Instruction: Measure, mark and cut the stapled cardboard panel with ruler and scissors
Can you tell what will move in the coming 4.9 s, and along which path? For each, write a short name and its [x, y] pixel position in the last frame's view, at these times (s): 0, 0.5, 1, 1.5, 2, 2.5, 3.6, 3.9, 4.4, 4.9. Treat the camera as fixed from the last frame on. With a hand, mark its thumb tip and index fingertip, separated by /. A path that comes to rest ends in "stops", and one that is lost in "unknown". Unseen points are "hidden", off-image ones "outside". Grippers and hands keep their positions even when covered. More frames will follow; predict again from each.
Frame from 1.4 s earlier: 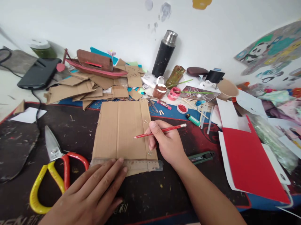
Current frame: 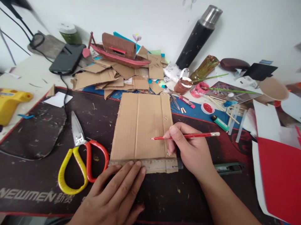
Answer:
red pencil: [185, 136] [184, 137] [184, 137] [179, 139] [174, 142] [172, 143] stops
right hand: [169, 124]/[165, 139] [167, 126]/[163, 141] [166, 126]/[163, 140] [162, 129]/[159, 145] [154, 136]/[158, 153] [151, 139]/[156, 154] stops

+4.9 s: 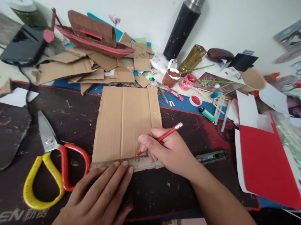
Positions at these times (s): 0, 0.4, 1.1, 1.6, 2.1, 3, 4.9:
stapled cardboard panel: [128, 127] [128, 127] [128, 127] [128, 127] [128, 127] [128, 127] [131, 138]
clear plastic ruler: [131, 164] [131, 164] [131, 162] [130, 150] [129, 141] [130, 133] hidden
red pencil: [159, 139] [159, 139] [168, 134] [191, 127] [196, 122] [174, 117] [206, 127]
left hand: [132, 199]/[135, 170] [132, 199]/[135, 170] [128, 199]/[139, 173] [124, 166]/[130, 157] [127, 154]/[127, 156] [126, 149]/[123, 152] outside/[129, 39]
right hand: [135, 138]/[143, 152] [134, 138]/[142, 153] [148, 123]/[147, 140] [173, 109]/[162, 123] [174, 107]/[165, 117] [158, 111]/[161, 117] [172, 116]/[179, 118]

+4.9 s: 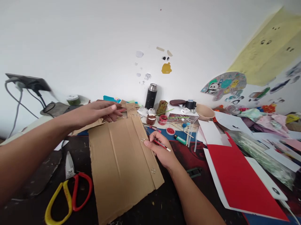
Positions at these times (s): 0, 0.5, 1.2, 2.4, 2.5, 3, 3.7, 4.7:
stapled cardboard panel: [123, 164] [118, 171] [113, 107] [110, 106] [110, 105] [104, 101] [104, 104] [96, 102]
red pencil: [159, 143] [155, 146] [147, 147] [120, 149] stops
scissors with red and yellow handles: [70, 180] [70, 180] [70, 180] [70, 180] [70, 180] [58, 185] [90, 182] [106, 158]
left hand: [116, 103]/[121, 110] [125, 126]/[121, 128] [91, 126]/[93, 118] [99, 133]/[97, 127] [99, 133]/[98, 126] [94, 131]/[92, 124] [95, 131]/[94, 125] [84, 123]/[85, 115]
right hand: [144, 141]/[152, 142] [139, 146]/[148, 146] [139, 147]/[141, 148] [91, 188]/[99, 176] [74, 199]/[89, 180] outside/[55, 200] [83, 212]/[90, 189] [103, 166]/[112, 164]

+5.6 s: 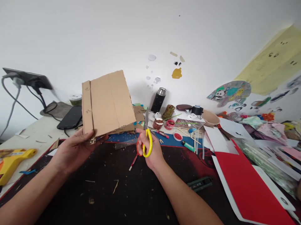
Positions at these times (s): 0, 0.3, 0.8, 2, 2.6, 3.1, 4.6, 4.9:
stapled cardboard panel: [108, 104] [116, 107] [119, 110] [118, 109] [119, 110] [100, 109] [103, 110] [104, 110]
scissors with red and yellow handles: [146, 133] [152, 134] [151, 136] [127, 161] [127, 160] [128, 161] stops
left hand: [98, 130]/[97, 118] [104, 134]/[103, 119] [107, 136]/[106, 125] [106, 136]/[105, 125] [107, 137]/[107, 125] [94, 124]/[94, 129] [108, 139]/[102, 141] [106, 139]/[102, 139]
right hand: [140, 131]/[136, 131] [145, 133]/[142, 133] [142, 136]/[142, 139] [118, 163]/[119, 172] [122, 160]/[118, 155] [130, 157]/[114, 161] [119, 167]/[113, 161] [118, 168]/[115, 159]

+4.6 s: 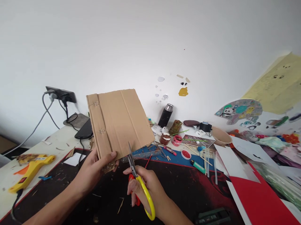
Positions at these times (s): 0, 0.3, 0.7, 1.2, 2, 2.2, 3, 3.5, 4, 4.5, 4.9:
scissors with red and yellow handles: [135, 177] [137, 177] [139, 178] [135, 184] [133, 176] [131, 174] [133, 178] stops
left hand: [120, 151]/[113, 153] [118, 151]/[113, 151] [118, 152]/[112, 155] [114, 156]/[111, 157] [118, 148]/[110, 151] [117, 146]/[110, 152] [122, 150]/[112, 154] stops
right hand: [128, 182]/[121, 174] [127, 182]/[122, 173] [127, 188]/[122, 175] [122, 197]/[122, 178] [116, 181]/[119, 170] [113, 176]/[117, 168] [122, 177]/[120, 173] [122, 176]/[120, 178] [125, 175]/[123, 181] stops

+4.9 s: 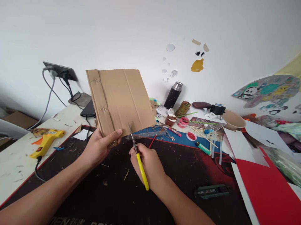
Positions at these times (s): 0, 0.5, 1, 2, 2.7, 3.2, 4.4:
stapled cardboard panel: [120, 102] [121, 101] [121, 101] [123, 102] [125, 107] stops
left hand: [125, 130]/[117, 131] [126, 130]/[118, 132] [126, 130]/[118, 132] [128, 134]/[119, 139] [129, 134]/[121, 137] [130, 135]/[122, 138] [132, 135]/[122, 139]
right hand: [131, 152]/[129, 156] [132, 152]/[129, 156] [132, 153]/[130, 157] [118, 162]/[128, 152] [126, 152]/[131, 158] [129, 151]/[135, 160] [132, 150]/[134, 159]

